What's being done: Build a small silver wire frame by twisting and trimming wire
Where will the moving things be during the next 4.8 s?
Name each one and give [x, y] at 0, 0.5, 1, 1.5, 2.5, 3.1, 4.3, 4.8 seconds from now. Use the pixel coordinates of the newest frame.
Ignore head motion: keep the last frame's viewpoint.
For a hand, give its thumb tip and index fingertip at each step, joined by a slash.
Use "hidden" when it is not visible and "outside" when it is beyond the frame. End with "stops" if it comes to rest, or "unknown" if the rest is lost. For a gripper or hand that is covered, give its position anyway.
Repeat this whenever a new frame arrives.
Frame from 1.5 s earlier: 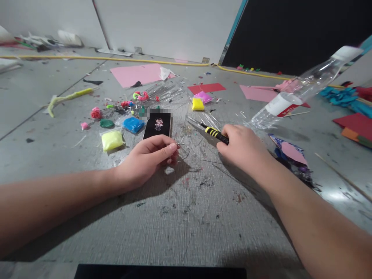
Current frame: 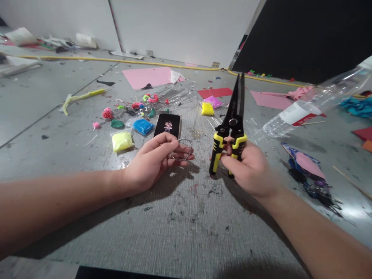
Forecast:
silver wire frame: [183, 150] [183, 150] [182, 150] [183, 151] [177, 140] [175, 141] [171, 141] [173, 143]
black and yellow pliers: [232, 127] [225, 133] [219, 134] [228, 131] [208, 135] [202, 139] [202, 143] [203, 146]
left hand: [180, 142]/[177, 147] [181, 142]/[178, 146] [181, 142]/[177, 146] [181, 142]/[178, 147] [175, 133]/[175, 135] [174, 132]/[175, 136] [178, 139]/[174, 137] [183, 144]/[177, 141]
right hand: [217, 157]/[221, 157] [210, 155]/[211, 154] [212, 150]/[219, 158] [209, 156]/[211, 159] [213, 153]/[216, 151] [209, 156]/[217, 153] [211, 161]/[204, 152] [217, 163]/[205, 154]

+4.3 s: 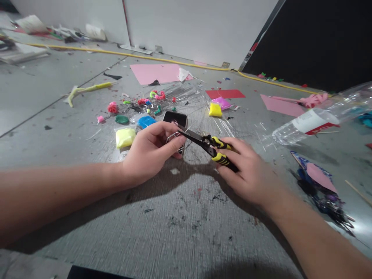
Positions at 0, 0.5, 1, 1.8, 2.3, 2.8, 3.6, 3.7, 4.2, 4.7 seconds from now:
silver wire frame: [178, 141] [180, 144] [180, 145] [178, 145] [177, 146] [178, 148] [184, 145] [191, 146] [198, 154] [197, 157]
black and yellow pliers: [210, 145] [210, 148] [210, 149] [212, 148] [212, 148] [213, 150] [218, 148] [218, 149] [225, 151] [225, 151]
left hand: [186, 139]/[181, 137] [191, 145]/[185, 141] [189, 143]/[183, 141] [187, 147]/[184, 154] [187, 148]/[185, 148] [188, 149]/[183, 155] [185, 137]/[192, 145] [191, 140]/[196, 145] [201, 160]/[195, 163] [202, 169]/[203, 170]
right hand: [217, 164]/[210, 155] [224, 167]/[212, 157] [223, 167]/[213, 161] [228, 163]/[221, 157] [219, 160]/[227, 156] [225, 159]/[224, 151] [212, 157]/[225, 150] [213, 156]/[223, 149] [200, 174]/[197, 179] [207, 165]/[204, 166]

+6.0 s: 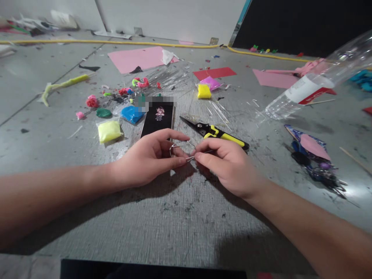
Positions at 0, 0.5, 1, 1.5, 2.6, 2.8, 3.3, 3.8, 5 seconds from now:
silver wire frame: [183, 151] [181, 152] [181, 154] [183, 164] [182, 154] [182, 155] [185, 156] [184, 158] [184, 160]
left hand: [186, 160]/[188, 141] [186, 159]/[186, 142] [187, 164]/[184, 147] [185, 177]/[191, 156] [190, 163]/[189, 147] [190, 164]/[190, 147] [190, 166]/[193, 150] [190, 166]/[191, 149] [189, 168]/[190, 152]
right hand: [194, 155]/[194, 160] [192, 155]/[192, 158] [191, 163]/[192, 165] [190, 178]/[195, 174] [189, 156]/[189, 154] [189, 158]/[191, 155] [192, 156]/[191, 150] [190, 161]/[194, 155] [190, 161]/[193, 157]

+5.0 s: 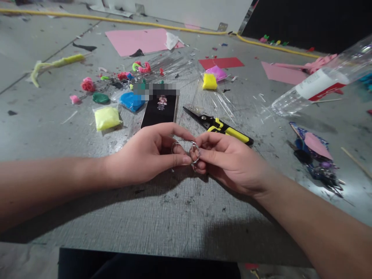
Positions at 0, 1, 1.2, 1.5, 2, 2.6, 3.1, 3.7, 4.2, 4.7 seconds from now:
silver wire frame: [187, 151] [186, 143] [186, 142] [189, 144] [184, 144] [185, 151] [185, 152] [185, 154] [186, 154] [194, 156]
left hand: [192, 160]/[193, 143] [191, 149]/[195, 135] [191, 149]/[195, 134] [192, 149]/[195, 132] [189, 150]/[194, 131] [191, 155]/[197, 138] [188, 159]/[202, 147] [186, 161]/[204, 150] [190, 163]/[205, 153] [178, 159]/[195, 160]
right hand: [193, 152]/[196, 148] [187, 153]/[204, 136] [188, 152]/[207, 140] [189, 147]/[208, 144] [199, 146]/[190, 148] [199, 154]/[195, 161] [193, 159]/[192, 165] [190, 166]/[193, 169] [189, 167]/[194, 169] [187, 165]/[199, 161]

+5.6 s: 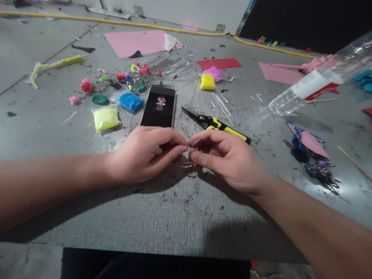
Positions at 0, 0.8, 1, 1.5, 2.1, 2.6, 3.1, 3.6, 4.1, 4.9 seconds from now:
silver wire frame: [189, 154] [190, 156] [191, 158] [188, 160] [187, 162] [186, 170] [185, 171] [186, 170] [189, 160] [189, 163]
left hand: [182, 148]/[183, 151] [189, 157]/[186, 165] [192, 154]/[186, 161] [191, 152]/[186, 160] [188, 157]/[179, 165] [189, 161]/[178, 168] [190, 161]/[179, 169] [191, 162]/[182, 168] [190, 150]/[187, 154] [190, 156]/[188, 161]
right hand: [185, 160]/[188, 147] [192, 149]/[192, 155] [196, 145]/[192, 152] [195, 148]/[193, 152] [190, 149]/[191, 157] [187, 165]/[194, 164] [190, 165]/[192, 164] [190, 167]/[196, 163] [197, 156]/[194, 155] [197, 157]/[199, 164]

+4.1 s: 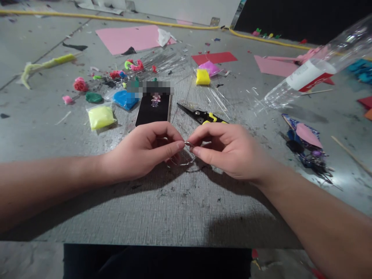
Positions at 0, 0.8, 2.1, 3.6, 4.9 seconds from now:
left hand: [185, 145]/[182, 149] [185, 151]/[183, 156] [188, 161]/[184, 167] [184, 148]/[184, 151] [184, 149]/[184, 156]
right hand: [192, 150]/[189, 149] [192, 152]/[194, 158] [197, 158]/[206, 165] [190, 144]/[194, 158] [191, 143]/[190, 150]

